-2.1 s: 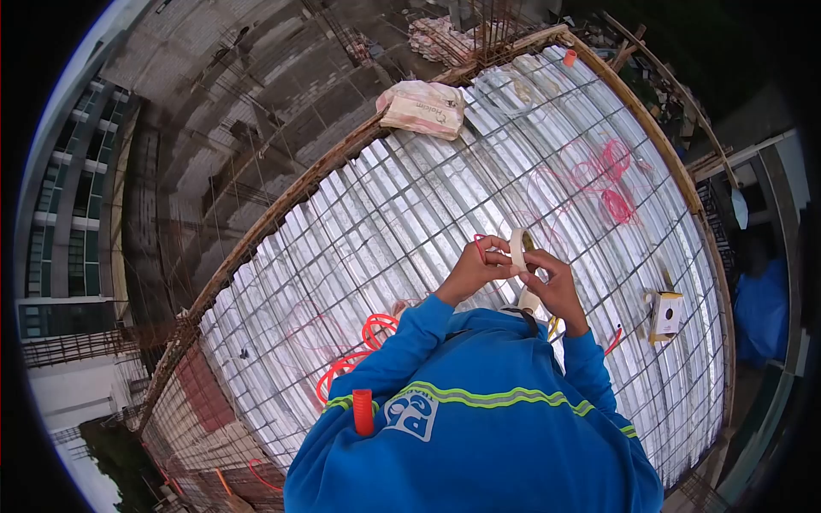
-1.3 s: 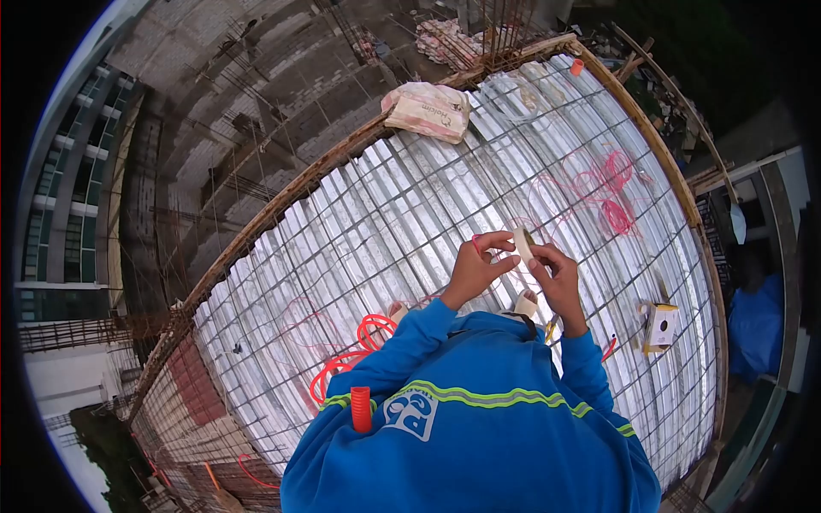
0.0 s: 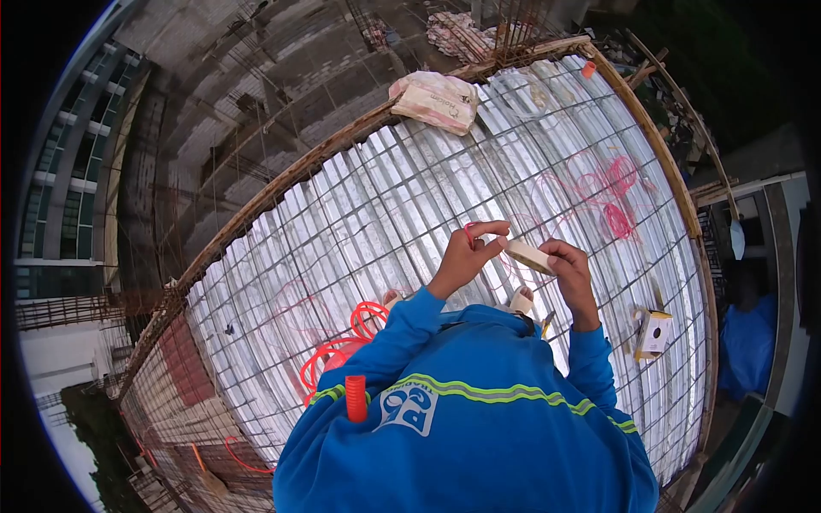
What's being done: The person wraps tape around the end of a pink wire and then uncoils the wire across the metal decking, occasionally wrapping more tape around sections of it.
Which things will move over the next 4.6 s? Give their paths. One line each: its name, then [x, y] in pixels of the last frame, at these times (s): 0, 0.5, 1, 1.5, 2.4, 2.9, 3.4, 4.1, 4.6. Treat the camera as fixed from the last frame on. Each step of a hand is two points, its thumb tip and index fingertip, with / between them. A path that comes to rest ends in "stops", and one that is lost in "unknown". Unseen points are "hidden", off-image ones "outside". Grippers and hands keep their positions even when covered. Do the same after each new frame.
roll of cream masking tape: [530, 256] [518, 233] [526, 233] [529, 238] [530, 238] [525, 272] [533, 253] [538, 253] [531, 257]
thin pink wire: [471, 235] [465, 248] [462, 246] [464, 248] [472, 248] [486, 257] [477, 253] [488, 255] [487, 247]
left hand: [503, 236]/[506, 228] [512, 258]/[513, 248] [509, 262]/[509, 232] [514, 260]/[512, 244] [513, 257]/[511, 242] [513, 276]/[520, 266] [510, 260]/[509, 251] [510, 261]/[508, 258] [510, 256]/[504, 256]
right hand: [551, 256]/[540, 252] [531, 245]/[536, 239] [521, 258]/[517, 241] [521, 269]/[520, 242] [518, 267]/[519, 247] [528, 276]/[527, 261] [524, 271]/[526, 265] [523, 275]/[526, 270] [519, 279]/[523, 272]

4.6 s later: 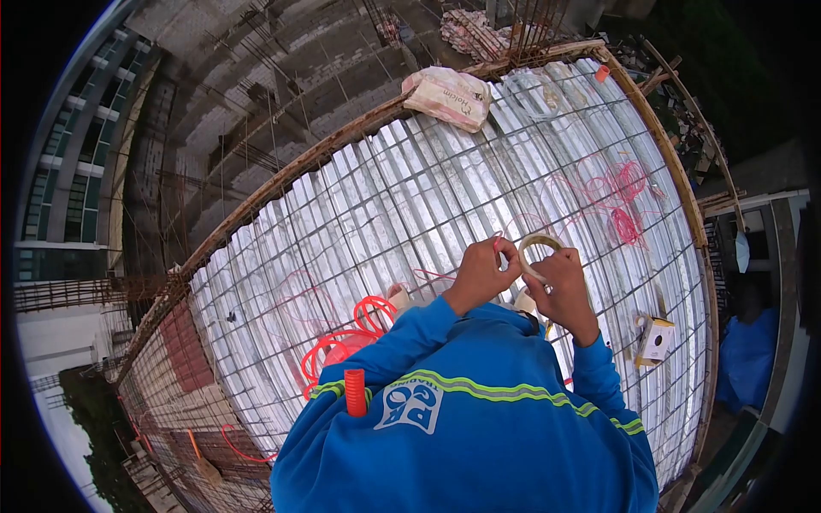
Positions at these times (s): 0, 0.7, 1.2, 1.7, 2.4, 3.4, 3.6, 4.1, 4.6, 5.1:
thin pink wire: [498, 244] [494, 250] [491, 240] [483, 229] [487, 238] [482, 251] [481, 254] [476, 251] stops
left hand: [520, 254]/[514, 253] [516, 255]/[515, 250] [513, 256]/[510, 254] [500, 234]/[500, 234] [509, 244]/[505, 245] [518, 260]/[515, 252] [516, 262]/[514, 252] [517, 265]/[514, 248] [512, 263]/[503, 245] [510, 261]/[493, 250]
right hand: [529, 277]/[532, 270] [526, 272]/[530, 265] [525, 269]/[528, 264] [532, 257]/[534, 253] [522, 263]/[523, 257] [533, 272]/[537, 262] [533, 275]/[535, 266] stops

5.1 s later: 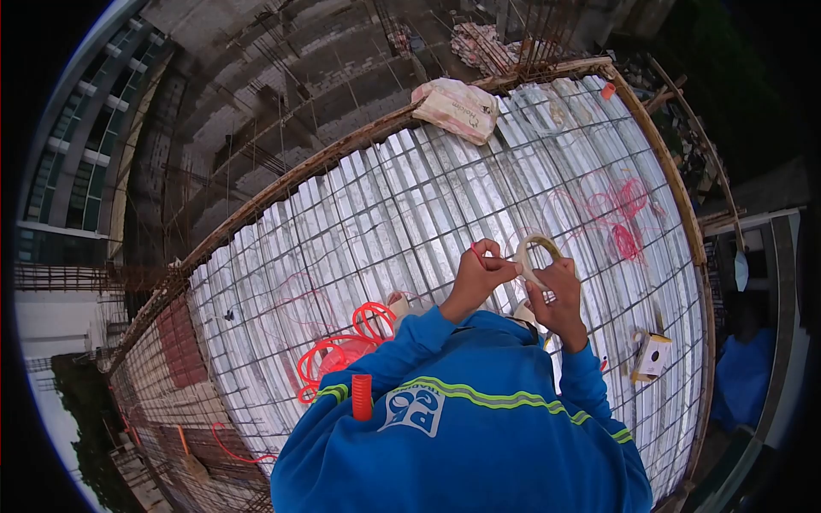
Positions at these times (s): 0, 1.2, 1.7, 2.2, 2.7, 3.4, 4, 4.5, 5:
roll of cream masking tape: [539, 259] [541, 254] [542, 256] [533, 263] [541, 260] [557, 237] [556, 212] [535, 244] [517, 264]
thin pink wire: [477, 251] [481, 247] [479, 248] [484, 247] [483, 248] [509, 259] [507, 230] [500, 233] [513, 254]
left hand: [515, 266]/[498, 255] [518, 262]/[496, 252] [514, 264]/[497, 258] [510, 267]/[488, 258] [517, 257]/[515, 243] [502, 281]/[497, 286] [481, 231]/[482, 236] [481, 248]/[479, 234] [495, 265]/[498, 242]
right hand: [531, 280]/[534, 272] [534, 274]/[537, 268] [530, 277]/[531, 271] [526, 281]/[527, 274] [541, 270]/[543, 260] [541, 257]/[539, 240] [537, 226]/[538, 226] [543, 253]/[548, 250] [524, 273]/[532, 273]

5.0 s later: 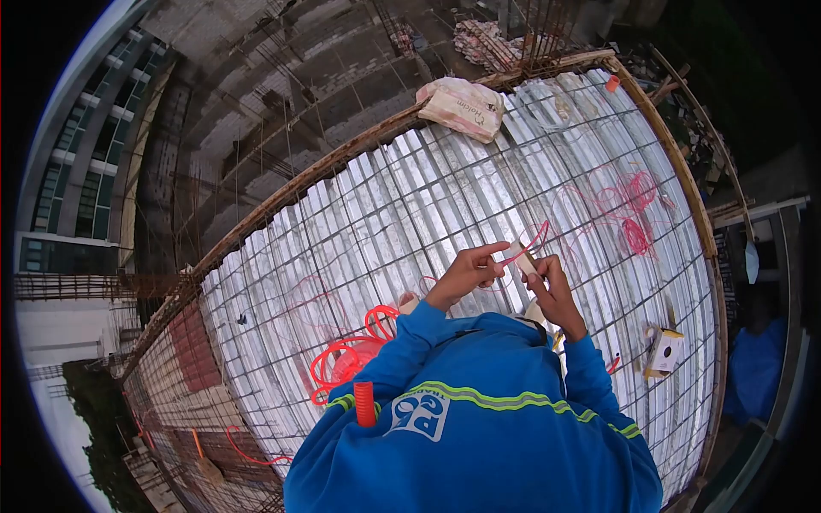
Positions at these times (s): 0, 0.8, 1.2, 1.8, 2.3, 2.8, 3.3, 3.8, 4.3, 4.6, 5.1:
roll of cream masking tape: [525, 263] [525, 262] [527, 256] [537, 242] [524, 268] [528, 268] [520, 267] [520, 239] [520, 271] [511, 245] [508, 261]
thin pink wire: [520, 254] [528, 250] [525, 248] [534, 256] [529, 249] [525, 246] [520, 244] [522, 264] [535, 244] [530, 248] [520, 235]
left hand: [502, 265]/[505, 242] [510, 263]/[513, 242] [511, 265]/[505, 265] [511, 272]/[511, 271] [510, 268]/[513, 249] [510, 257]/[513, 251] [500, 252]/[507, 234] [514, 263]/[511, 241] [509, 254]/[511, 248] [494, 250]/[484, 249] [498, 242]/[501, 238]
right hand: [531, 272]/[539, 272] [530, 273]/[539, 272] [532, 269]/[541, 269] [541, 252]/[539, 254] [530, 276]/[537, 273] [532, 275]/[539, 273] [521, 284]/[532, 278] [535, 218]/[543, 218] [524, 275]/[514, 238] [524, 249]/[506, 256] [505, 262]/[502, 236]

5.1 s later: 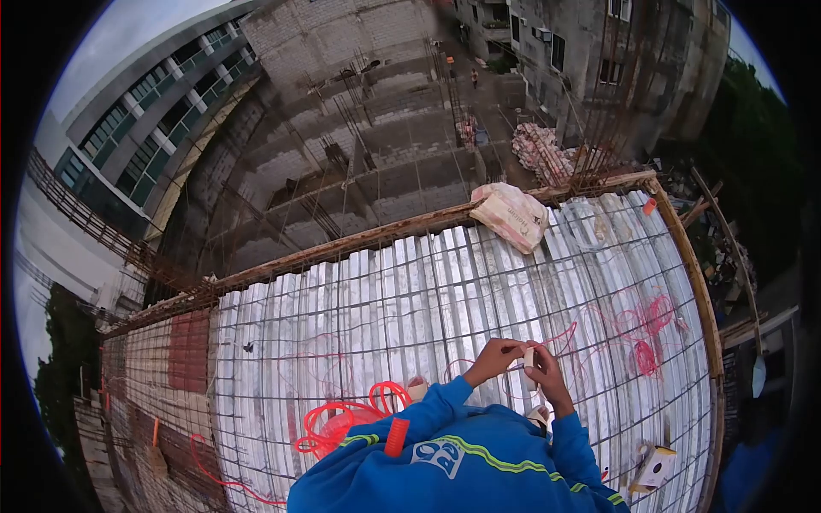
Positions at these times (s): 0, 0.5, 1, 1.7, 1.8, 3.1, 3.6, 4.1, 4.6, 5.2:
roll of cream masking tape: [530, 364] [513, 379] [534, 366] [538, 375] [537, 377] [540, 357] [534, 368] [527, 373] [529, 370] [534, 389]
thin pink wire: [544, 344] [529, 351] [526, 353] [525, 332] [533, 339] [533, 344] [533, 340] [536, 350] [537, 346] [540, 360]
left hand: [524, 347]/[527, 344] [514, 353]/[512, 355] [520, 358]/[520, 360] [532, 362]/[535, 353] [532, 365]/[536, 359] [518, 351]/[516, 350] [515, 353]/[518, 345] [519, 365]/[524, 354] [518, 357]/[527, 349] [526, 365]/[514, 357]
right hand: [527, 364]/[529, 342] [505, 384]/[517, 357] [534, 378]/[536, 350] [528, 390]/[543, 335] [526, 392]/[540, 339] [543, 365]/[540, 333] [532, 379]/[535, 347] [525, 389]/[533, 350] [527, 383]/[529, 356] [550, 353]/[550, 339]

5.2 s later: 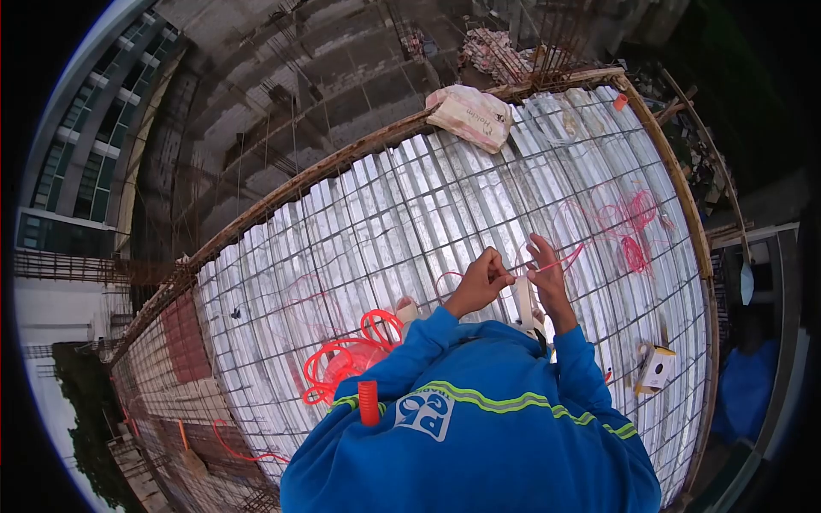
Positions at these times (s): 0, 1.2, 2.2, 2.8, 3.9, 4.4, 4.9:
roll of cream masking tape: [525, 301] [510, 283] [517, 273] [526, 273] [537, 272] [519, 274] [514, 285]
thin pink wire: [526, 267] [521, 256] [507, 259] [509, 252] [520, 249] [512, 255] [521, 259]
left hand: [512, 275]/[497, 267] [504, 263]/[504, 265] [496, 259]/[500, 271] [499, 256]/[501, 253] [502, 265]/[504, 259] [495, 267]/[499, 255] [500, 276]/[506, 265]
right hand: [536, 258]/[534, 242] [503, 296]/[504, 266] [522, 289]/[516, 257] [524, 289]/[526, 228] [545, 281]/[530, 245] [519, 288]/[515, 252] [517, 302]/[519, 264]

